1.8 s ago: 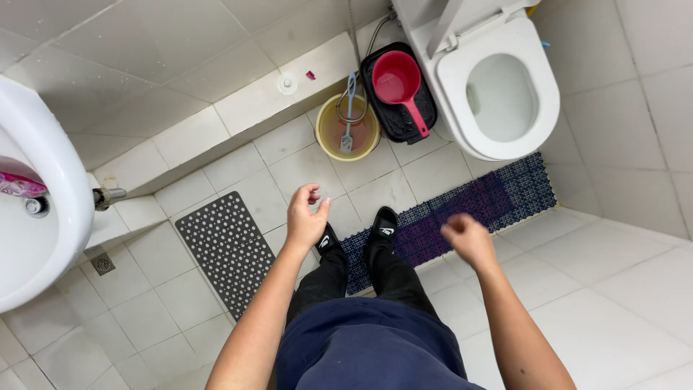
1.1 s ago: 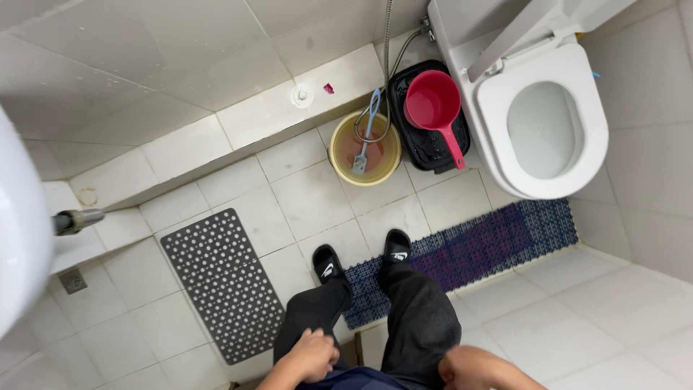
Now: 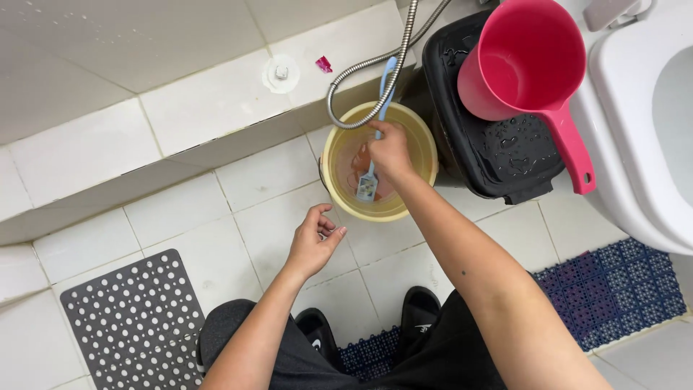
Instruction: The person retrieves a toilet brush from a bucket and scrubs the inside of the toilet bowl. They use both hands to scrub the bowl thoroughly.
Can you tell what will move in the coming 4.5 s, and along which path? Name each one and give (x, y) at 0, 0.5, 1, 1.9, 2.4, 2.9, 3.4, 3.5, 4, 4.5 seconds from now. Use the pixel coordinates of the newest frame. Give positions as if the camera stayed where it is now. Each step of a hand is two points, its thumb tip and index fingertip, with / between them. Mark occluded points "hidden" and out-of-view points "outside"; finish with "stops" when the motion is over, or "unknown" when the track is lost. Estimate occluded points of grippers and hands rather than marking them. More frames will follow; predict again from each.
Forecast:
light blue scrub brush with flat head and loop handle: (379, 128) (373, 122) (371, 122) outside stops
left hand: (344, 230)/(332, 207) (337, 223)/(322, 201) (335, 225)/(325, 204) outside outside outside outside outside unknown
right hand: (373, 142)/(370, 122) (350, 117)/(348, 100) (367, 152)/(365, 133) outside outside outside outside outside outside outside

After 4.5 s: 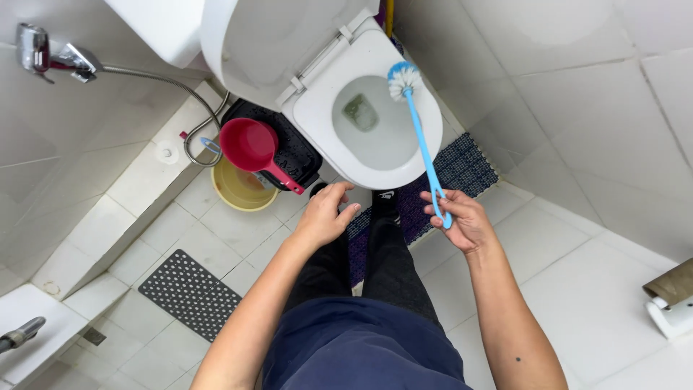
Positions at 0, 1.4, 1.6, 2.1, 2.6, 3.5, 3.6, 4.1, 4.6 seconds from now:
blue toilet brush with round white bristle head: (422, 143) (364, 157) (363, 154) (365, 161) (366, 171) (361, 163) (361, 166) (357, 155) (356, 153)
left hand: (358, 206)/(351, 185) (342, 218)/(334, 203) (338, 216)/(330, 202) (338, 219)/(332, 206) (344, 214)/(337, 200) (351, 228)/(344, 213) stops
right hand: (443, 196)/(436, 191) (394, 177)/(393, 172) (396, 180)/(395, 175) (401, 192)/(398, 183) (387, 205)/(385, 198) (387, 186)/(386, 178) (386, 192)/(384, 182) (380, 178)/(378, 168) (380, 176)/(379, 164)

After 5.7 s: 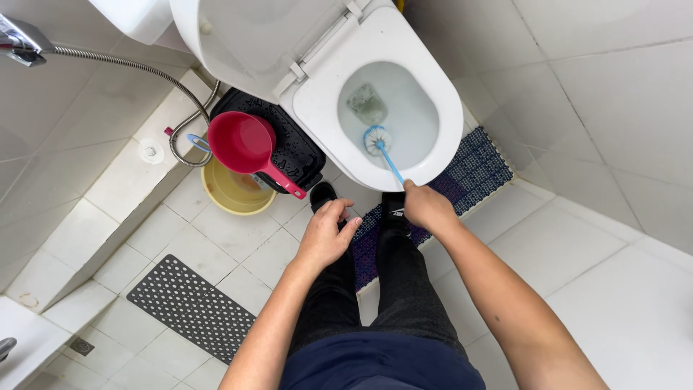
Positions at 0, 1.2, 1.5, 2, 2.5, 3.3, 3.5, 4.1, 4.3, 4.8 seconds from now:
blue toilet brush with round white bristle head: (391, 165) (390, 162) (367, 143) (384, 152) (393, 149) (369, 142) (392, 162) (373, 150) (398, 171) (372, 161)
right hand: (415, 198)/(410, 186) (409, 204)/(404, 185) (383, 184)/(380, 168) (405, 187)/(401, 172) (415, 180)/(414, 165) (383, 174)/(381, 158) (415, 205)/(409, 189) (394, 187)/(390, 174) (430, 209)/(418, 188) (402, 204)/(393, 186)

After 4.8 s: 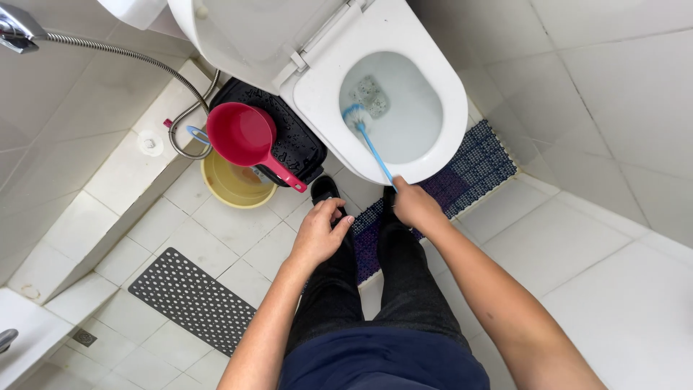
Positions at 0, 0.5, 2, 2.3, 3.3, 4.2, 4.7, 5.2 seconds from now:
blue toilet brush with round white bristle head: (376, 154) (365, 140) (375, 170) (371, 155) (380, 186) (392, 180) (395, 181) (399, 173)
left hand: (352, 219)/(342, 203) (354, 208)/(343, 185) (355, 224)/(345, 202) (360, 218)/(351, 198) (368, 211)/(365, 196) (363, 210)/(357, 195) (361, 212)/(355, 197) (357, 213)/(352, 198)
right hand: (405, 198)/(397, 180) (382, 174)/(382, 158) (400, 209)/(396, 191) (389, 192)/(385, 175) (400, 208)/(397, 194) (413, 199)/(408, 185) (428, 199)/(414, 183) (429, 186)/(420, 176)

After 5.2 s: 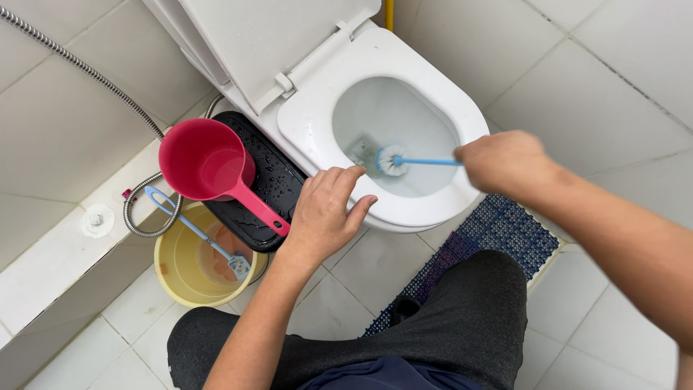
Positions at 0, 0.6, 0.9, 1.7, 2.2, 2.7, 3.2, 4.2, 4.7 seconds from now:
blue toilet brush with round white bristle head: (429, 161) (457, 153) (412, 169) (430, 146) (419, 149) (414, 159) (412, 152) (428, 169) (436, 167)
left hand: (374, 201)/(362, 170) (324, 168)/(316, 169) (349, 182)/(345, 170) (328, 178)/(326, 175) (345, 186)/(335, 165) (353, 202)/(342, 184) (353, 200)/(344, 181) (361, 198)/(352, 181) (359, 202)/(350, 185)
right hand: (483, 163)/(462, 164) (520, 155)/(495, 158) (463, 175)/(445, 175) (486, 141)/(465, 141) (479, 144)/(453, 141) (466, 153)/(447, 153) (469, 146)/(444, 148) (498, 172)/(470, 168) (508, 172)/(479, 166)

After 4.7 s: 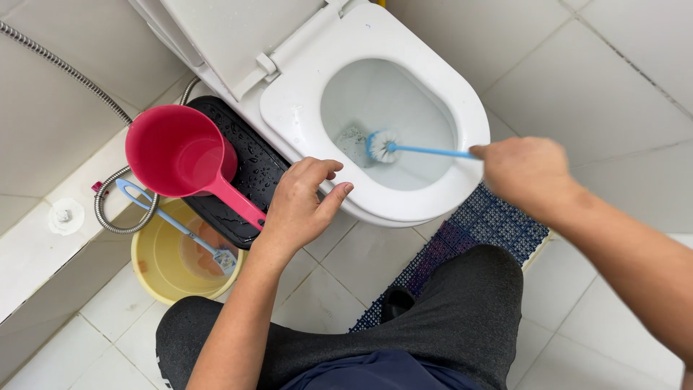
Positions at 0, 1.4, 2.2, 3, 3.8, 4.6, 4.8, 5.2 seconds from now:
blue toilet brush with round white bristle head: (429, 151) (452, 144) (398, 124) (421, 110) (436, 161) (358, 147) (362, 135) (368, 127)
left hand: (349, 186)/(340, 168) (361, 176)/(351, 159) (350, 176)/(339, 158) (343, 177)/(332, 160) (340, 182)/(328, 163) (343, 186)/(332, 167) stops
right hand: (502, 157)/(472, 150) (521, 151)/(524, 165) (458, 139)/(442, 131) (484, 123)/(466, 119) (513, 166)/(482, 158) (391, 173)/(376, 163) (392, 164)/(390, 170) (394, 173)/(392, 176)

